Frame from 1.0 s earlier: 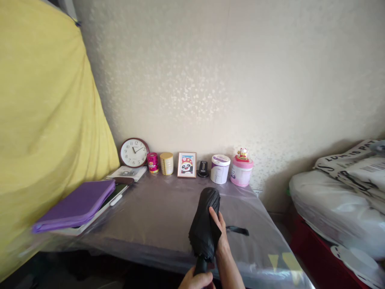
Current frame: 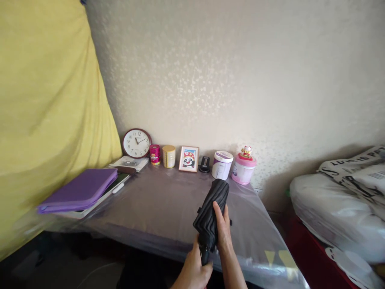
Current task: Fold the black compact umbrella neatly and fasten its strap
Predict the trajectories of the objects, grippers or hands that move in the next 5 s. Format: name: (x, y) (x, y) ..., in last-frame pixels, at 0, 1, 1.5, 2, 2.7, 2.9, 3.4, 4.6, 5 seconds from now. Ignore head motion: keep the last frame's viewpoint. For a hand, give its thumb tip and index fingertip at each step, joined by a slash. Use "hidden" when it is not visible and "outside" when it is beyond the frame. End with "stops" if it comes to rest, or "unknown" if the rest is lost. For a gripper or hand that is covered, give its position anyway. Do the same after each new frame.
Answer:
black compact umbrella: (212, 214) (213, 221) (212, 221) (211, 224) (211, 223) (209, 224) (207, 212) (206, 214) (205, 217)
left hand: (212, 260)/(203, 233) (215, 257)/(207, 230) (214, 262)/(209, 235) (211, 263)/(207, 233) (204, 258)/(200, 228) (201, 256)/(196, 220) (201, 231)/(199, 206) (199, 235)/(203, 216) (198, 236)/(199, 215)
right hand: (216, 204)/(218, 198) (216, 206)/(213, 204) (215, 207)/(212, 206) (214, 207)/(211, 208) (210, 209)/(212, 206) (208, 209)/(210, 207) unknown

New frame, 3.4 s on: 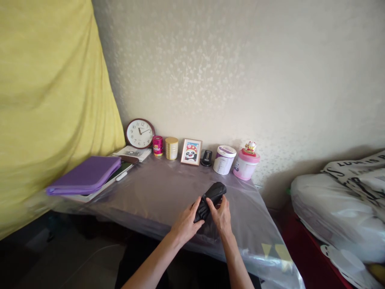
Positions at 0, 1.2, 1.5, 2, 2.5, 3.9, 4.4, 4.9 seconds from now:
black compact umbrella: (208, 204) (206, 206) (205, 209) (202, 209) (198, 200) (194, 198) stops
left hand: (202, 222)/(200, 198) (198, 225)/(204, 207) (198, 226)/(200, 206) (189, 230)/(193, 204) (189, 216)/(190, 205) (175, 240)/(174, 242) (177, 248)/(175, 249) (182, 263)/(180, 262)

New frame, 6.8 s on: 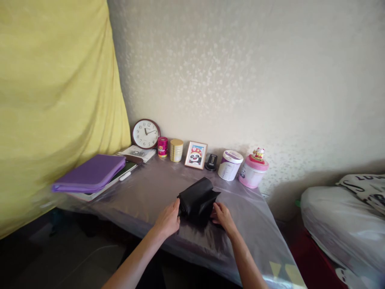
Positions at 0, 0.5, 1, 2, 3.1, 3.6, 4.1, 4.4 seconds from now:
black compact umbrella: (196, 199) (205, 208) (205, 210) (196, 202) (200, 188) (206, 196) (206, 199) (207, 209)
left hand: (177, 217)/(180, 199) (186, 234)/(193, 210) (181, 236)/(198, 214) (176, 224)/(190, 200) (197, 216)/(191, 211) (196, 220)/(188, 217) (201, 224)/(201, 216) (201, 229)/(202, 221)
right hand: (214, 205)/(213, 206) (224, 203)/(222, 206) (213, 205)/(209, 201) (243, 223)/(237, 219) (245, 220)/(239, 215) unknown

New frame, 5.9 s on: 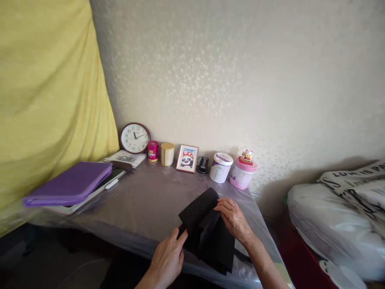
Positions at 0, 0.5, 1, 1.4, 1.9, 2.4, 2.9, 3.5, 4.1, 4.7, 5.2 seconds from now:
black compact umbrella: (204, 225) (207, 228) (209, 230) (207, 228) (207, 227) (206, 227) (206, 227) (206, 220) (204, 220) (202, 218) (201, 216)
left hand: (175, 249)/(187, 230) (173, 250)/(188, 227) (172, 254)/(191, 229) (175, 257)/(192, 233) (188, 250)/(205, 227) (187, 246)/(200, 225) (183, 247)/(197, 223) (183, 241)/(196, 217) (184, 240)/(192, 220) (188, 242)/(188, 225) (190, 248)/(196, 225)
right hand: (223, 211)/(214, 209) (230, 216)/(220, 205) (211, 203)/(207, 203) (201, 201)/(197, 201) (200, 202)/(196, 201) (194, 217)/(189, 217) (202, 198)/(203, 204) (234, 217)/(230, 219) (205, 200)/(204, 198) (196, 200)/(194, 201) (191, 213)/(186, 215)

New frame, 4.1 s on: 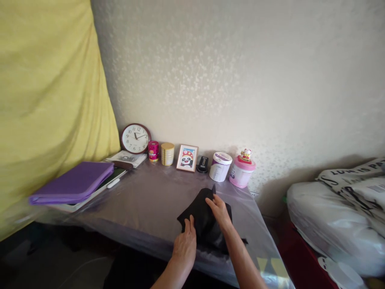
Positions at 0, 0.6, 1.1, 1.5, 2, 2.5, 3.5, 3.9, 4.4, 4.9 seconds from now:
left hand: (184, 237)/(192, 218) (188, 238)/(188, 222) (190, 244)/(196, 222) (185, 246)/(195, 218) (187, 245)/(192, 217) (187, 246)/(192, 216) (191, 247)/(191, 215) (188, 244)/(188, 217) (194, 241)/(197, 219) (194, 243)/(199, 219)
right hand: (204, 197)/(204, 195) (196, 198)/(194, 199) (191, 210)/(186, 212) (191, 205)/(187, 208) (203, 188)/(201, 189) (228, 212)/(228, 213) (208, 192)/(209, 189) (194, 192)/(194, 190) (191, 196)/(189, 194) (189, 210)/(185, 213)

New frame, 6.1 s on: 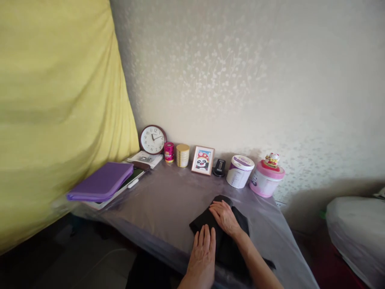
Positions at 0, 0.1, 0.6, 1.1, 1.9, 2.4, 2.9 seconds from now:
left hand: (205, 250)/(213, 230) (205, 250)/(213, 229) (205, 256)/(210, 228) (207, 261)/(209, 227) (205, 261)/(206, 232) (204, 253)/(202, 232) (207, 256)/(215, 233)
right hand: (212, 210)/(207, 211) (214, 203)/(210, 205) (246, 212)/(244, 212) (246, 229)/(245, 229) (216, 204)/(216, 200) (209, 206)/(208, 205) (209, 219)/(204, 218)

